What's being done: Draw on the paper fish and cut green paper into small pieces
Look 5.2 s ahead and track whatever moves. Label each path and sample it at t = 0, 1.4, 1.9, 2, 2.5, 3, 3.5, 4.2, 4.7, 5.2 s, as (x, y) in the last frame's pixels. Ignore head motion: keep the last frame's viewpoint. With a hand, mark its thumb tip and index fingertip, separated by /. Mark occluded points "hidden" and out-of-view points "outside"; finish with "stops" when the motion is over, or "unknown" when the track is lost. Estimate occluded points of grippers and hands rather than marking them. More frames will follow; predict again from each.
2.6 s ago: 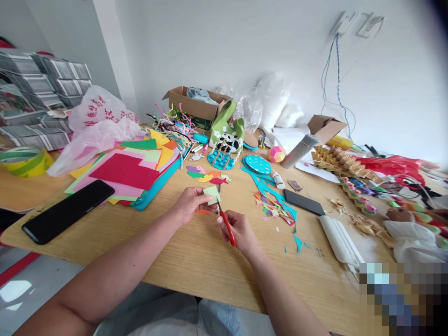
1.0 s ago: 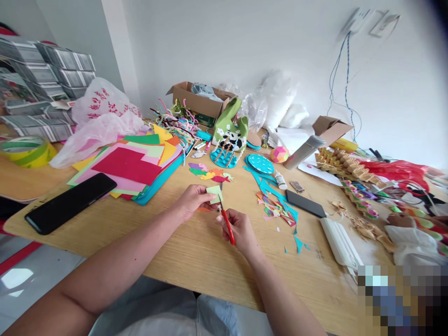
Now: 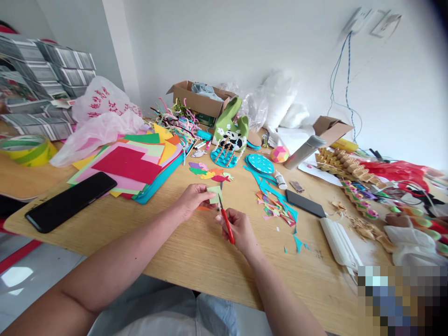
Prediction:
left hand: (219, 196)/(217, 196) (220, 197)/(218, 198) (220, 196)/(217, 197) (220, 196)/(217, 197) (220, 197)/(217, 198) (221, 198)/(218, 200) (221, 198)/(219, 200) (214, 187)/(210, 189) stops
right hand: (213, 215)/(227, 225) (212, 214)/(224, 225) (212, 213)/(222, 225) (212, 213)/(222, 225) (212, 213)/(221, 225) (212, 213)/(220, 225) (212, 212)/(220, 224) (214, 212)/(216, 227) stops

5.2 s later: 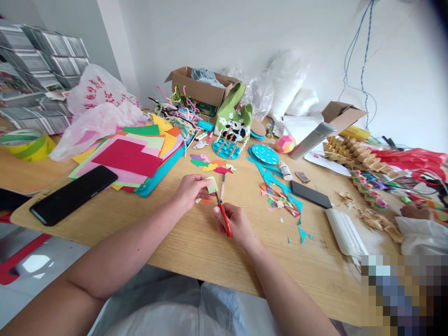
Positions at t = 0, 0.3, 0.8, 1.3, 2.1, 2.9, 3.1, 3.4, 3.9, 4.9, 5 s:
left hand: (217, 181)/(212, 183) (216, 180)/(212, 183) (216, 180)/(212, 183) (215, 181)/(212, 183) (217, 182)/(215, 184) (221, 187)/(217, 191) stops

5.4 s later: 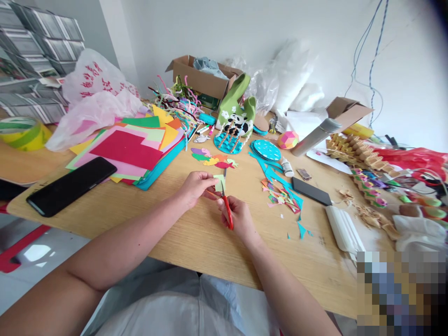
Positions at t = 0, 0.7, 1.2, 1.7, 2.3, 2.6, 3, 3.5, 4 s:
red-handled scissors: (226, 203) (226, 203) (226, 202) (227, 201) (228, 201) (226, 205) (243, 198) (251, 196) (249, 194)
light green paper piece: (220, 182) (220, 184) (221, 186) (221, 187) (219, 187) (208, 172) (208, 170) (208, 170) (217, 178)
left hand: (222, 181)/(217, 184) (221, 183)/(219, 186) (223, 184)/(220, 187) (223, 185)/(220, 188) (223, 184)/(218, 186) (210, 170)/(207, 172) (210, 167)/(206, 170) (208, 169)/(206, 170) (217, 179)/(215, 180)
right hand: (217, 199)/(223, 212) (216, 199)/(222, 212) (216, 198)/(222, 211) (217, 198)/(221, 210) (219, 196)/(222, 211) (221, 196)/(219, 213) (245, 188)/(233, 201) (243, 189)/(239, 201) (232, 193)/(237, 192)

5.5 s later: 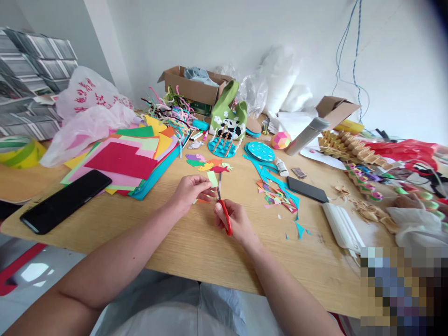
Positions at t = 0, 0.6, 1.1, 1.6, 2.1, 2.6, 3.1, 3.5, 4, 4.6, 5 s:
light green paper piece: (212, 178) (214, 180) (213, 179) (214, 180) (214, 180) (215, 182) (215, 183) (216, 184) stops

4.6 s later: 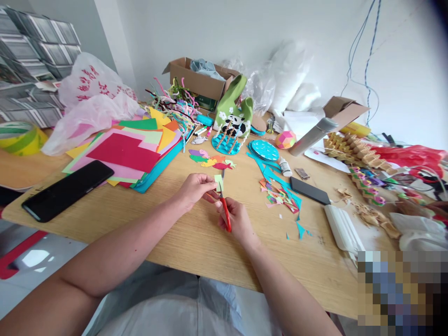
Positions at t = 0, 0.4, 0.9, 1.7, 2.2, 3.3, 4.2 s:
red-handled scissors: (224, 203) (224, 204) (224, 203) (224, 204) (224, 204) (227, 206) (256, 192)
light green paper piece: (219, 183) (219, 184) (219, 185) (219, 187) (219, 188) (203, 190) (199, 194)
left hand: (220, 185)/(216, 186) (222, 187)/(217, 188) (221, 183)/(215, 184) (218, 186)/(216, 187) (218, 188)/(216, 189) (206, 189)/(202, 189) (196, 193)/(193, 193)
right hand: (213, 201)/(220, 213) (214, 201)/(221, 213) (214, 200)/(221, 214) (213, 200)/(218, 212) (212, 201)/(218, 211) (222, 194)/(218, 213) (260, 180)/(246, 191)

